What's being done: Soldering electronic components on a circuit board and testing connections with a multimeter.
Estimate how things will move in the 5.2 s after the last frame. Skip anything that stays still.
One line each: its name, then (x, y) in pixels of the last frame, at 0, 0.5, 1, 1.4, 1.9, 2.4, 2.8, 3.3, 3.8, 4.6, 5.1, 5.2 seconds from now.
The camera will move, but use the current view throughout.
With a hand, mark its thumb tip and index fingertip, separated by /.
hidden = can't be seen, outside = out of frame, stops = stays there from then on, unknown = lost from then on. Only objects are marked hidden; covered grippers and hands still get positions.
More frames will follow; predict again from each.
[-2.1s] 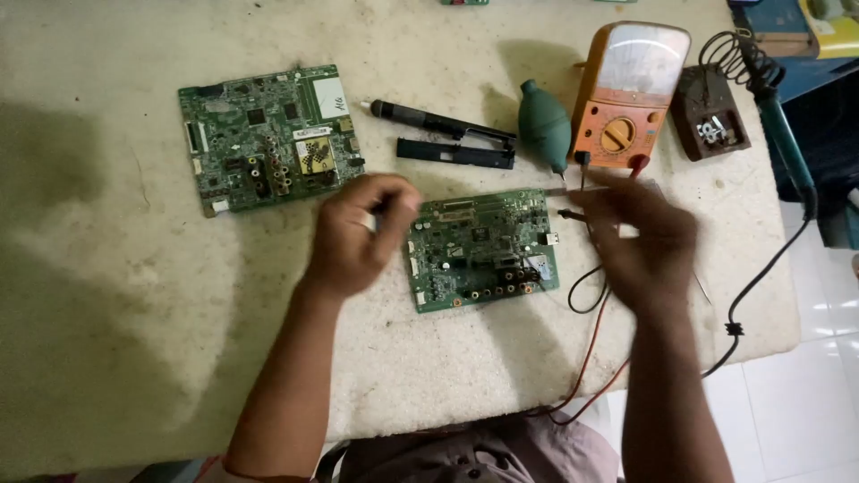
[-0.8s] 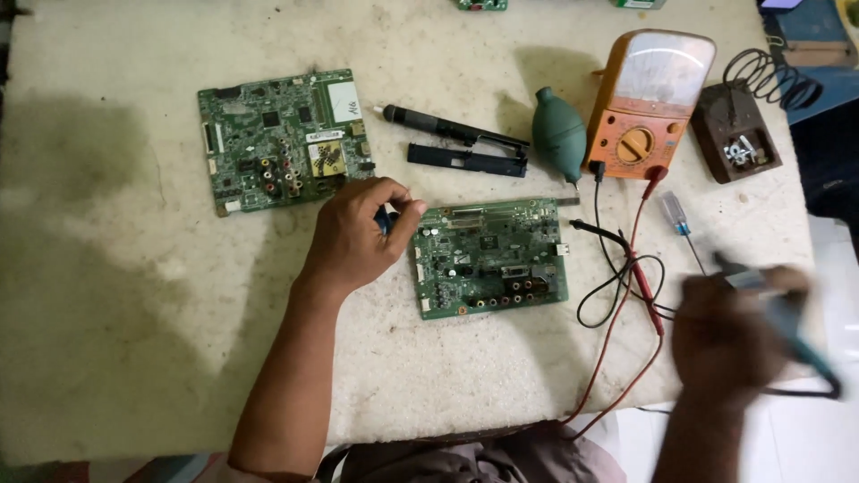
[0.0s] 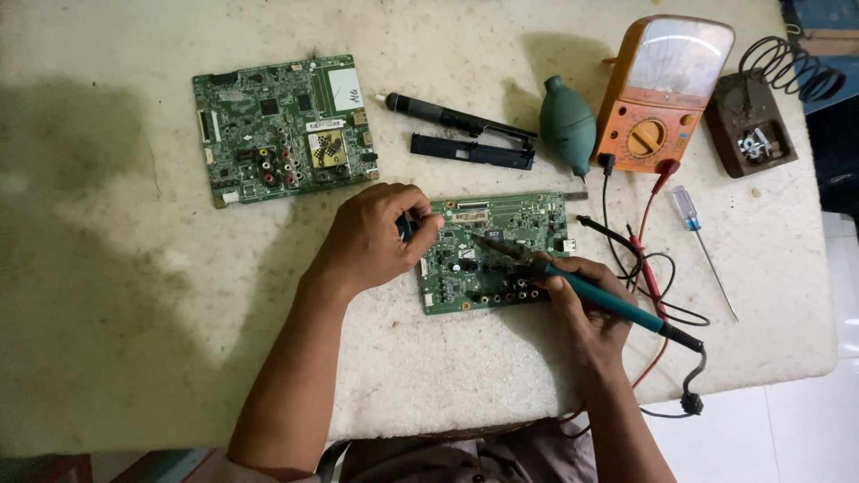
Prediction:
teal soldering iron: (585, 290) (582, 289) (578, 288) (580, 290) (580, 288) (581, 288) (581, 288) (583, 288) (583, 288) (547, 334) stops
blue solder wire spool: (404, 227) (404, 228) (405, 229) (404, 228) (406, 228) (406, 228) (406, 228) (406, 229) (406, 230) (432, 234) stops
left hand: (436, 218)/(423, 227) (437, 219)/(424, 229) (438, 218)/(423, 229) (438, 219)/(423, 229) (438, 218)/(425, 228) (439, 219)/(426, 228) (440, 220)/(426, 228) (439, 217)/(427, 227) (440, 220)/(427, 229) (460, 225)/(446, 228) stops
right hand: (549, 276)/(553, 259) (542, 278)/(547, 263) (541, 277)/(546, 262) (543, 278)/(549, 263) (545, 276)/(551, 261) (547, 278)/(551, 260) (544, 276)/(550, 259) (544, 277)/(551, 261) (546, 276)/(552, 263) (520, 310)/(531, 302) (515, 308)/(529, 295) (515, 307)/(530, 295)

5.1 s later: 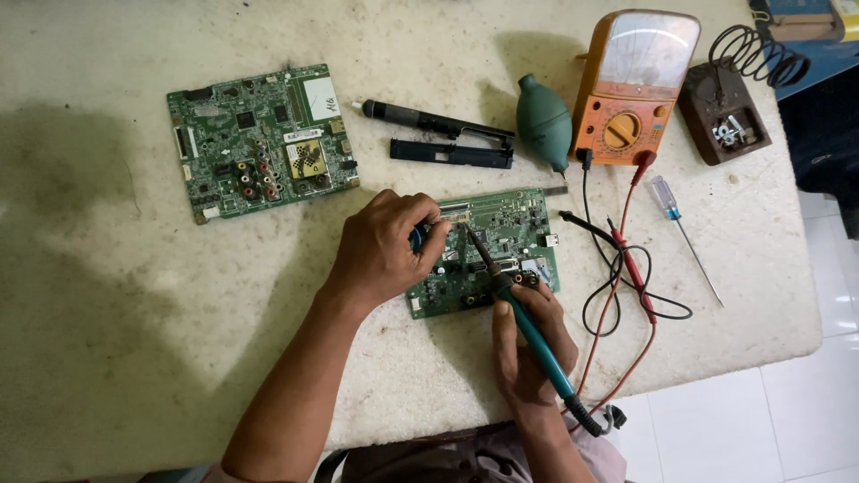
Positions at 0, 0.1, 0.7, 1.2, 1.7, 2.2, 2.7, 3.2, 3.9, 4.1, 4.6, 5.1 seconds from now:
teal soldering iron: (530, 330) (530, 330) (530, 329) (532, 330) (530, 330) (534, 332) (534, 332) (535, 332) (532, 331) (531, 341) (495, 353) (513, 354)
blue solder wire spool: (417, 237) (417, 238) (416, 238) (416, 238) (381, 220) (367, 215) (383, 221) (422, 242) (423, 244) (420, 242) (410, 236) (400, 227)
left hand: (444, 228)/(432, 228) (445, 228)/(432, 227) (445, 228)/(433, 228) (444, 228)/(431, 228) (412, 193)/(402, 202) (395, 186)/(385, 197) (419, 199)/(407, 209) (448, 231)/(437, 230) (449, 232)/(437, 231) (445, 228)/(434, 229) (437, 224)/(424, 226) (423, 213)/(407, 221)
right hand: (501, 306)/(515, 292) (502, 305)/(515, 292) (500, 303)/(514, 292) (503, 305)/(517, 292) (502, 306)/(515, 293) (508, 306)/(519, 294) (507, 307)/(518, 295) (509, 306)/(520, 295) (505, 306)/(517, 294) (504, 313)/(512, 306) (472, 325)/(471, 315) (493, 326)/(493, 313)

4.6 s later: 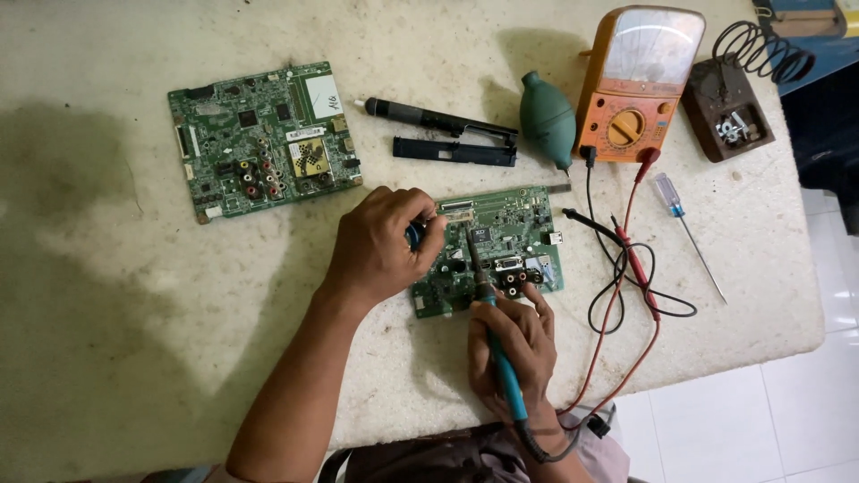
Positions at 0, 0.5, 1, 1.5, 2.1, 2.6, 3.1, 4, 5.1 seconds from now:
teal soldering iron: (499, 352) (517, 352) (543, 351) (532, 351) (527, 352) (529, 352) (527, 351) (529, 351) (549, 350)
blue solder wire spool: (413, 235) (403, 226) (392, 237) stops
left hand: (440, 222)/(427, 224) (425, 211)/(410, 220) (419, 230)/(409, 236) (422, 238)/(410, 242) (423, 237)/(411, 239) (425, 238)/(413, 242) stops
right hand: (476, 323)/(475, 313) (496, 324)/(497, 311) (521, 332)/(521, 317) (511, 333)/(509, 320) (503, 329)/(502, 318) (506, 332)/(505, 318) (505, 329)/(503, 317) (508, 331)/(507, 316) (526, 331)/(530, 318)

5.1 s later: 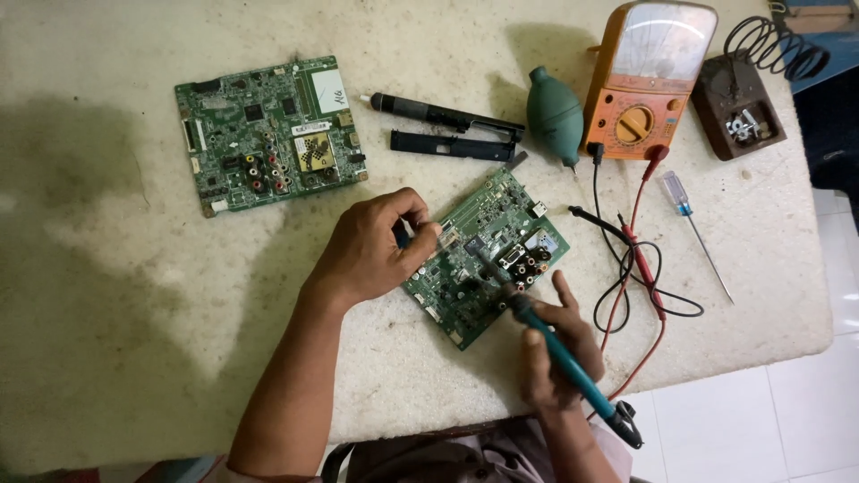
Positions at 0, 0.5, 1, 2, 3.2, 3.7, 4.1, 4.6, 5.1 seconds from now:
teal soldering iron: (553, 346) (575, 288) (570, 333) (540, 326) (579, 327) (572, 326) stops
blue solder wire spool: (400, 235) (394, 241) (393, 227) (422, 289) (416, 232) (426, 233) stops
left hand: (435, 232)/(422, 234) (420, 257)/(398, 240) (436, 229)/(411, 228) (475, 316)/(490, 306) (453, 222)/(449, 222) (458, 226)/(450, 228) stops
right hand: (531, 327)/(535, 315) (551, 280)/(551, 258) (549, 322)/(558, 296) (486, 315)/(513, 305) (560, 311)/(568, 297) (549, 300)/(556, 296) (543, 297)/(550, 289) stops

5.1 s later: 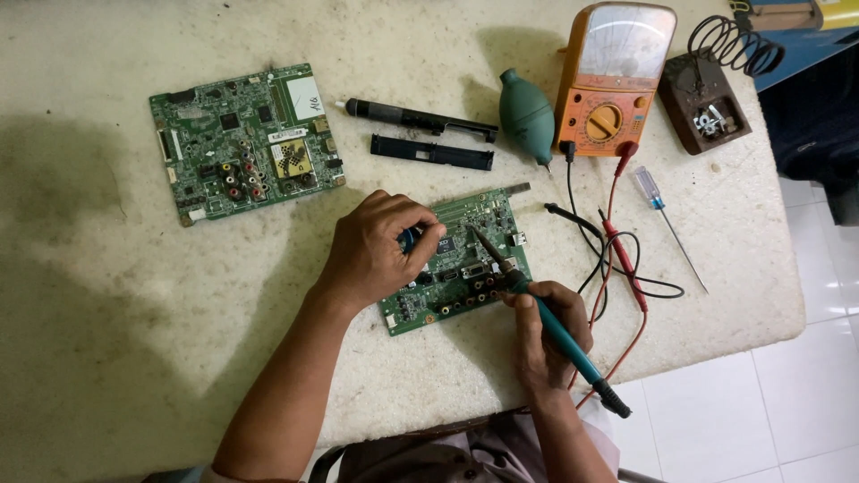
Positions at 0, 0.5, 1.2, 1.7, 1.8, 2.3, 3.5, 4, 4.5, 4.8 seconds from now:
teal soldering iron: (549, 319) (549, 319) (548, 320) (550, 322) (550, 322) (549, 323) (519, 335) (522, 338) stops
right hand: (520, 295)/(526, 285) (521, 295)/(527, 285) (521, 294)/(526, 286) (522, 296)/(527, 287) (522, 296)/(527, 287) (522, 296)/(529, 288) (500, 307)/(503, 307) (502, 311)/(505, 311) (502, 308)/(505, 309) (505, 315)/(509, 314)

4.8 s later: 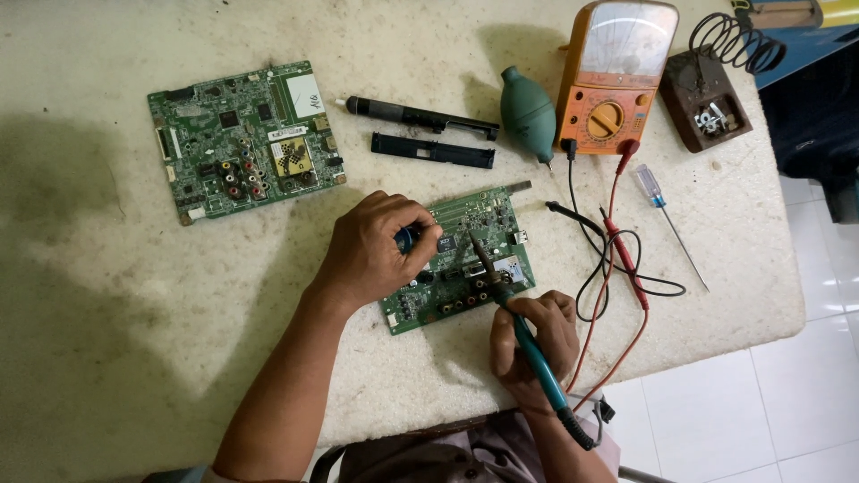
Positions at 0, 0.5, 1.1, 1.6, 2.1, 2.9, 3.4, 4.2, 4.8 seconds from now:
teal soldering iron: (525, 338) (523, 336) (522, 335) (524, 338) (524, 337) (603, 317) (602, 310) (622, 275) (631, 268)
blue solder wire spool: (405, 237) (407, 238) (406, 238) (406, 239) (406, 239) (445, 215) (460, 221) (464, 221) (467, 225)
left hand: (436, 232)/(428, 232) (437, 234)/(429, 232) (438, 234)/(430, 232) (437, 234)/(429, 233) (438, 235)/(430, 233) (485, 197)/(472, 207) (496, 208)/(483, 220) stops
right hand: (506, 314)/(509, 313) (504, 308)/(508, 309) (502, 307)/(506, 309) (504, 312)/(507, 309) (505, 306)/(508, 309) (579, 287)/(581, 280) (580, 277)/(582, 270) (599, 256)/(606, 245) (603, 246)/(599, 242)

